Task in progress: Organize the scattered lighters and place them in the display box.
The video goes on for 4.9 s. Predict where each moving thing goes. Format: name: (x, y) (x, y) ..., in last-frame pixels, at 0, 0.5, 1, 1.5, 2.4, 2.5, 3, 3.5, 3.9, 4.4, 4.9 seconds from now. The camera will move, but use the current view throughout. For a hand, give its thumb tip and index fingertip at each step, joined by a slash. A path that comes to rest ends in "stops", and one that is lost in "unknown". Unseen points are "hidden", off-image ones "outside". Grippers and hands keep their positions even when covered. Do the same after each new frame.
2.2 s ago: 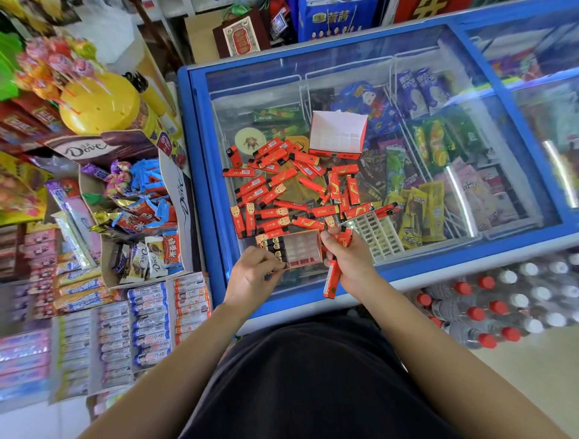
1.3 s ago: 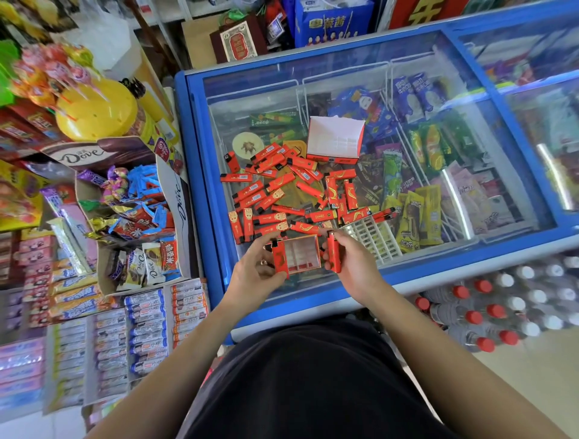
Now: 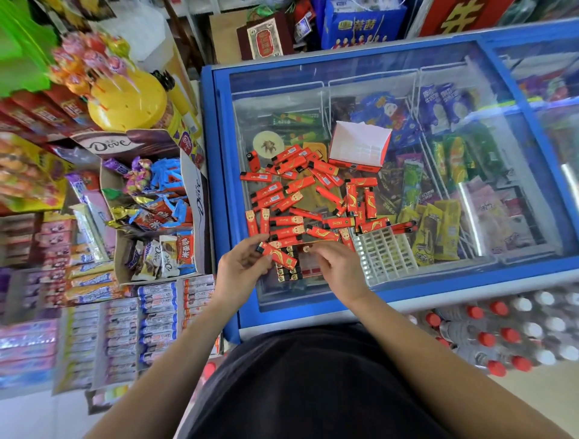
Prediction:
red display box with gold-topped lighters: (299, 262) (308, 261) (315, 260) (310, 260) (305, 266) stops
red lighter with gold top: (278, 256) (298, 254) (301, 253) (298, 250) hidden hidden hidden hidden hidden hidden hidden
red lighter with black top: hidden hidden hidden hidden (327, 192) (327, 192) (326, 187) (353, 176) (342, 201) (335, 217) (342, 229)
bunch of red lighters: hidden hidden hidden hidden (285, 196) (285, 196) (282, 193) (289, 191) (306, 207) (288, 216) (272, 236)
left hand: (268, 258)/(268, 237) (295, 261)/(287, 249) (309, 255)/(298, 253) (303, 255)/(299, 244) (285, 209)/(269, 183) (287, 208)/(272, 188) (286, 201)/(281, 193) (287, 198)/(290, 198) (310, 214)/(311, 212) (295, 226)/(294, 219) (274, 244)/(274, 237)
right hand: (319, 257)/(312, 249) (336, 260)/(327, 238) (333, 268)/(325, 238) (338, 264)/(328, 235) (328, 202)/(339, 187) (326, 204)/(332, 187) (326, 197)/(328, 183) (346, 186)/(349, 174) (336, 213)/(336, 204) (336, 226)/(335, 224) (336, 238)/(343, 217)

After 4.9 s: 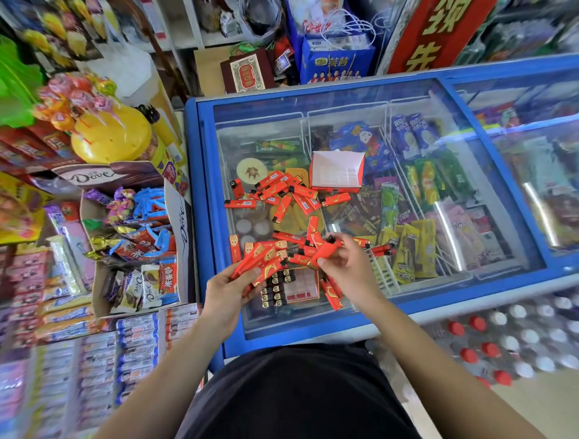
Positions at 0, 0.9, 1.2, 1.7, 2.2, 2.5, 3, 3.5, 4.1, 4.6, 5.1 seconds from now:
red lighter with black top: (324, 253) (319, 159) (321, 160) (315, 158) stops
bunch of red lighters: (256, 262) (250, 238) (251, 234) (250, 228) (267, 239) (277, 243) (301, 252) (301, 256) (292, 258) stops
red lighter with black top: hidden hidden hidden hidden hidden hidden (336, 268) (401, 271) (391, 250) (386, 251) (381, 245)
left hand: (259, 270)/(258, 263) (256, 246)/(256, 242) (258, 244)/(257, 239) (257, 237)/(257, 233) (277, 247)/(274, 229) (292, 256)/(285, 235) (315, 265)/(310, 247) (312, 272)/(306, 254) (303, 273)/(297, 254) stops
right hand: (319, 262)/(324, 242) (328, 161)/(324, 155) (332, 160)/(328, 153) (317, 168)/(318, 144) (292, 244)/(288, 232) (306, 256)/(304, 250) (335, 279)/(335, 269) (398, 271)/(398, 270) (383, 253)/(393, 240) (376, 251)/(388, 238) (370, 241)/(377, 239)

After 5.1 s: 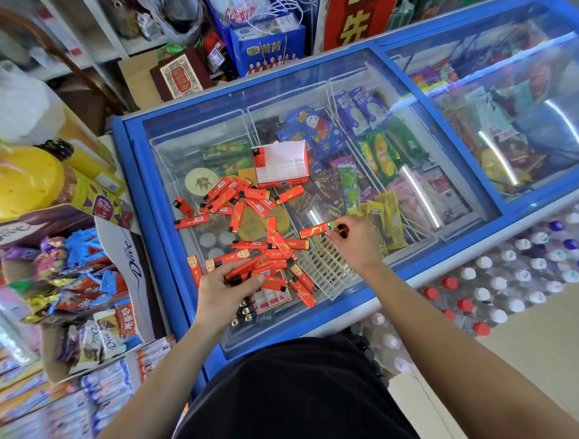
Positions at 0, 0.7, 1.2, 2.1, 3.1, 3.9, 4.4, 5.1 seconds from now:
bunch of red lighters: (244, 269) (244, 271) (243, 269) (252, 267) (279, 259) (292, 261) (324, 270) (310, 268)
red lighter with black top: (341, 231) (338, 225) (341, 232) (349, 242) (353, 239) (353, 239) (353, 239) hidden
red lighter with gold top: hidden hidden hidden hidden (303, 285) (346, 274) (371, 269) (379, 231)
red lighter with black top: hidden hidden hidden hidden hidden hidden (342, 273) (354, 249)
left hand: (262, 279)/(254, 262) (261, 281)/(251, 263) (259, 280)/(251, 263) (269, 277)/(261, 260) (286, 274)/(286, 254) (296, 270)/(297, 258) (329, 274)/(333, 272) (305, 277)/(302, 266)
right hand: (329, 232)/(336, 227) (345, 227)/(341, 212) (350, 227)/(343, 226) (336, 250)/(333, 230) (306, 286)/(293, 275) (340, 276)/(336, 277) (347, 273)/(347, 272) (362, 243)/(376, 247)

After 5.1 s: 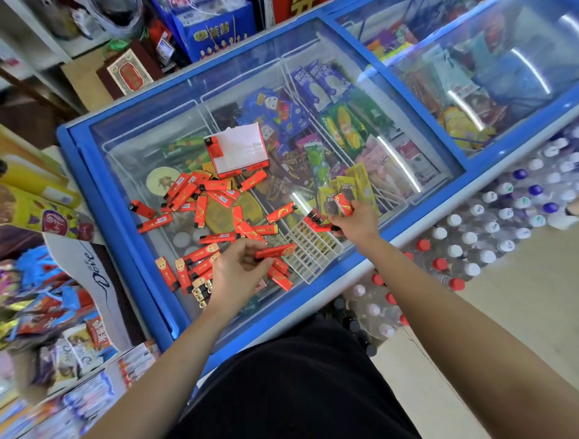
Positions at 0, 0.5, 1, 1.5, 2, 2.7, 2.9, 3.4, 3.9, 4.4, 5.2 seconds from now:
red display box with gold-topped lighters: (206, 291) (206, 291) (206, 291) (206, 291) (206, 291) (206, 291) (206, 291) (219, 296) (207, 304) (211, 304) (215, 310)
bunch of red lighters: (274, 252) (288, 234) (312, 224) (322, 226) hidden hidden hidden hidden hidden hidden hidden
red lighter with gold top: (344, 205) (343, 212) (347, 225) (352, 246) (354, 251) (336, 277) (312, 277) (246, 280) (231, 288) hidden hidden
handful of red lighters: hidden hidden hidden hidden hidden hidden hidden hidden (240, 243) (244, 235) (236, 223)
left hand: (270, 262)/(266, 251) (283, 233)/(280, 225) (308, 228)/(309, 220) (326, 230)/(326, 223) (325, 230)/(329, 220) (279, 247)/(279, 225) (233, 271)/(229, 251) (232, 311)/(213, 273) (232, 312)/(212, 274) (226, 321)/(205, 287) (223, 332)/(204, 295)
right hand: (329, 219)/(343, 221) (324, 212)/(341, 225) (349, 234)/(343, 234) (354, 252)/(357, 246) (355, 259)/(358, 248) (340, 258)/(337, 247) (319, 273)/(316, 263) (254, 282)/(246, 273) (244, 289)/(238, 285) (242, 244)/(244, 225) (241, 237)/(230, 215)

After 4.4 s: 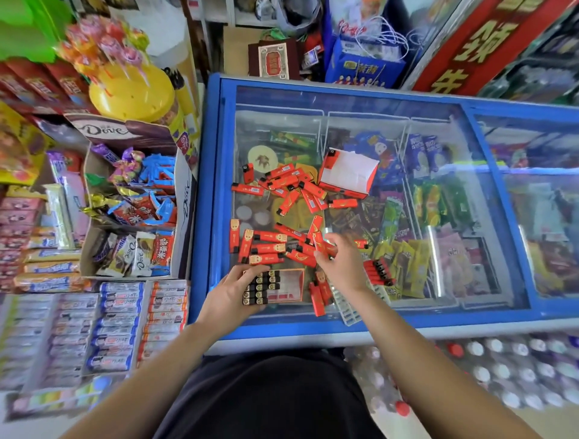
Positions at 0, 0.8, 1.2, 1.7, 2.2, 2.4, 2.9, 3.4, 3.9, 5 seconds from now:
red box with white open flap: (348, 172) (348, 172) (348, 172) (348, 172) (348, 172) (348, 172) (348, 172) (348, 172) (346, 190) (339, 206)
handful of red lighters: (321, 244) (314, 230) (318, 228) (316, 247) (324, 279) (328, 288) (345, 261) (353, 247) (354, 249) (343, 204)
red lighter with black top: (265, 259) (265, 259) (265, 259) (267, 258) (282, 264) (283, 261) (306, 210) (326, 153) (319, 179) hidden
left hand: (264, 306)/(266, 267) (256, 314)/(262, 274) (256, 314)/(261, 273) (275, 258)/(270, 245) (279, 267)/(282, 255) (277, 266)/(281, 256) (309, 207)/(313, 199) (334, 158)/(335, 153) (326, 184)/(332, 173) (298, 219)/(318, 197)
right hand: (316, 251)/(324, 236) (310, 244)/(311, 220) (313, 238)/(312, 218) (300, 252)/(303, 229) (313, 271)/(314, 260) (320, 281)/(320, 261) (337, 261)/(345, 243) (344, 242)/(347, 237) (347, 245)/(351, 236) (331, 209)/(333, 200)

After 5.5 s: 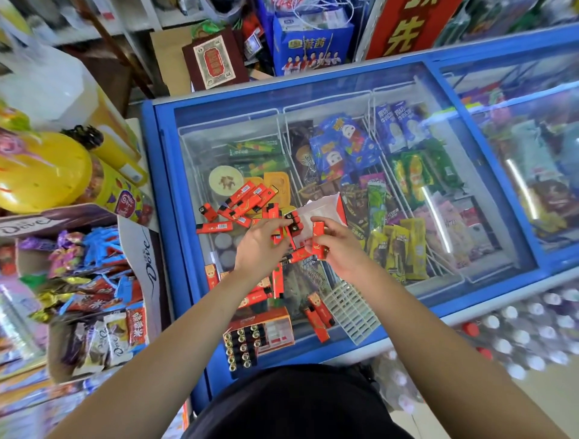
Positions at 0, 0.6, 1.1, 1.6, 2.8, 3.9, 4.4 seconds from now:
red display box with gold-topped lighters: (260, 339) (260, 339) (265, 336) (260, 337) (260, 340) (258, 343) (269, 355)
handful of red lighters: (318, 237) (313, 266) (307, 303) (294, 348) hidden hidden hidden
pair of red lighters: (318, 317) (318, 317) (318, 317) hidden (317, 308) (316, 309) (301, 320)
left hand: (286, 237)/(290, 220) (269, 316)/(271, 295) (265, 361)/(264, 314) (262, 359)/(240, 320) (261, 350)/(241, 325) (264, 353)/(242, 328) (272, 336)/(266, 319)
right hand: (311, 244)/(309, 223) (312, 270)/(307, 251) (318, 307)/(304, 296) (296, 360)/(295, 344) (313, 334)/(315, 319) (310, 326)/(307, 319) (296, 350)/(293, 331)

